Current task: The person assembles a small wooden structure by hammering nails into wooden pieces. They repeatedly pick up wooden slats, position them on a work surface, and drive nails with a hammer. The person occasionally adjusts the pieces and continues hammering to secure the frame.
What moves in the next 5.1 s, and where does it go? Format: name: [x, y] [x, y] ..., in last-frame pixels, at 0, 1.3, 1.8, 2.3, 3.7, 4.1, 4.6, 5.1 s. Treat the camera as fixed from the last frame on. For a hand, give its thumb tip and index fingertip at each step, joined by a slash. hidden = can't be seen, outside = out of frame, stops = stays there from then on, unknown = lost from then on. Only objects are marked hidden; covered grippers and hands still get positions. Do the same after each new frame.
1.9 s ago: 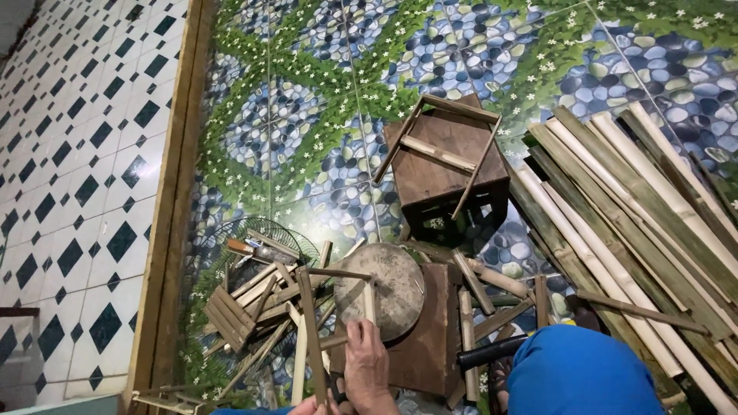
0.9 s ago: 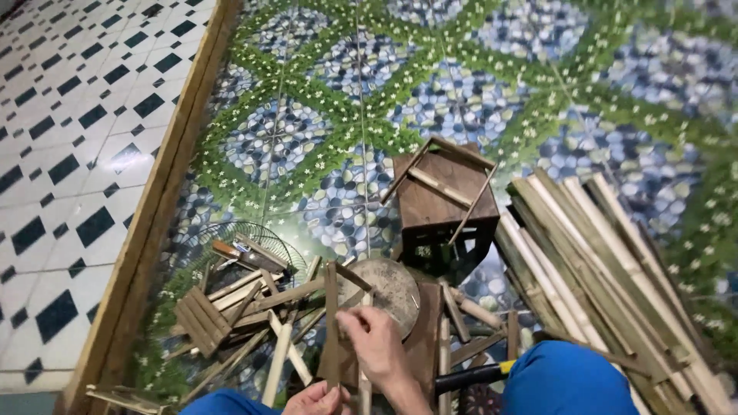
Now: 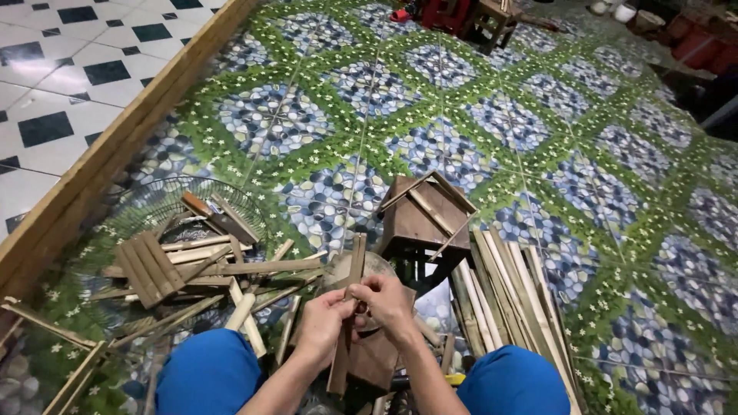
partly assembled bamboo frame: [352, 294] [319, 257] [322, 285] [327, 285] [353, 282] [357, 283] [362, 282] [365, 285]
short bamboo crosspiece: [360, 309] hidden [318, 304] [324, 304] [347, 307] hidden hidden hidden
right hand: [354, 286]/[359, 297] [385, 288]/[386, 280] [348, 332]/[343, 311] [351, 326]/[343, 313] [344, 306]/[348, 288] [350, 309]/[349, 291] [352, 303]/[348, 289] [405, 302]/[401, 298]

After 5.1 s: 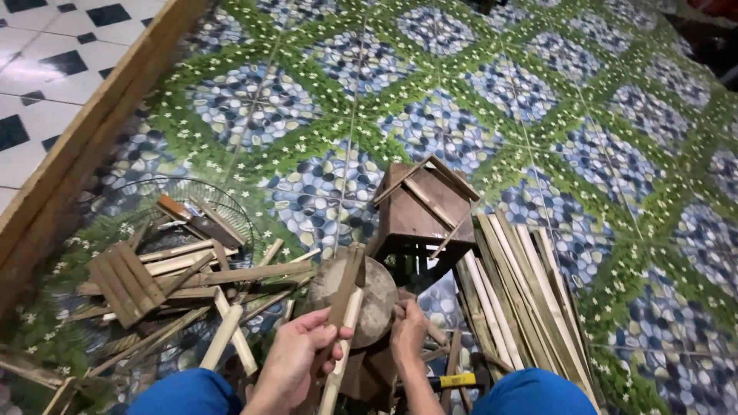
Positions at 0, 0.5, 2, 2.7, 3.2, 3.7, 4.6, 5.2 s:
partly assembled bamboo frame: [344, 309] [344, 308] [351, 290] [360, 292] [345, 316] [348, 304] [352, 284] [349, 285]
claw hammer with yellow and black handle: [450, 380] [450, 380] [450, 380] [450, 380] [450, 380] [445, 373] [408, 371] [375, 392]
left hand: [333, 327]/[333, 312] [338, 330]/[344, 309] [347, 326]/[346, 316] [343, 328]/[347, 334] [336, 328]/[331, 332] unknown
right hand: [398, 311]/[393, 307] [383, 301]/[377, 296] [365, 323]/[350, 323] [361, 335]/[349, 328] [423, 376]/[428, 388] [428, 378]/[435, 393] [429, 381]/[439, 348] [419, 383]/[432, 343]

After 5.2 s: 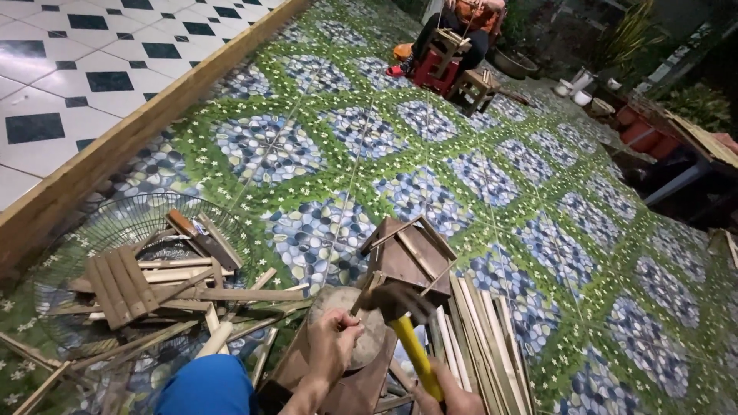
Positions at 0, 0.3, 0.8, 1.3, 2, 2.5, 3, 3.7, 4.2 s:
partly assembled bamboo frame: [360, 303] [358, 305] [366, 303] [364, 297] [372, 306] [375, 307] [372, 311] [375, 307] [374, 304]
claw hammer with yellow and black handle: [413, 346] [420, 346] [408, 352] [426, 338] [451, 377] [431, 370] [444, 328] [457, 322] [425, 348]
left hand: [362, 329]/[356, 333] [366, 328]/[359, 332] [367, 329]/[360, 335] [362, 326]/[355, 330] [370, 329]/[366, 334] [373, 328]/[365, 337] [378, 332]/[366, 338] [377, 329]/[366, 335] [372, 332]/[375, 327]
right hand: [412, 388]/[423, 358] [415, 392]/[436, 351] [431, 373]/[423, 365] [420, 385]/[433, 358] [424, 404]/[427, 388] [409, 396]/[426, 368] [427, 359]/[428, 344] [437, 348]/[438, 334] [410, 364]/[411, 351]

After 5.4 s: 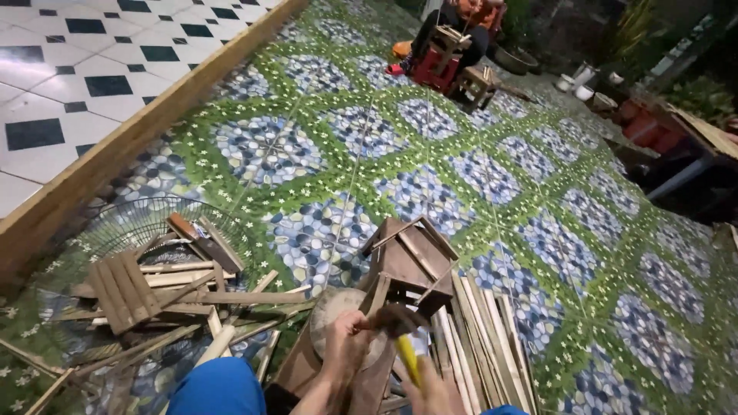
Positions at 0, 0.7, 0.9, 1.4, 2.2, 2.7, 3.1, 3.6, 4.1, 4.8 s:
partly assembled bamboo frame: [374, 304] [373, 305] [374, 328] [335, 327] [338, 312] [352, 307] [352, 315] [351, 356] [342, 346] [347, 337]
short bamboo crosspiece: hidden hidden hidden [368, 294] [412, 265] [412, 265] [412, 265] [412, 265] [405, 347] [400, 330]
claw hammer with yellow and black handle: [408, 355] [409, 356] [438, 345] [400, 368] [421, 396] stops
round wooden block: [347, 326] [347, 326] [347, 326] [347, 326] [347, 326] [347, 326] [349, 325] [338, 350] [343, 360] [343, 360]
left hand: [372, 328]/[368, 334] [372, 331]/[369, 335] [377, 334]/[370, 337] [330, 319]/[331, 311] [337, 320]/[328, 300] [351, 317]/[342, 291] [356, 320]/[343, 296] [346, 384]/[339, 370] [339, 363]/[339, 344] [351, 347]/[345, 313]
right hand: [407, 367]/[428, 344] [411, 375]/[425, 354] [424, 368]/[432, 348] [397, 390]/[406, 375] [357, 355]/[364, 362] [348, 333]/[354, 322] [347, 296]/[361, 279] [344, 327]/[354, 319] [393, 337]/[389, 343] [362, 334]/[356, 332]

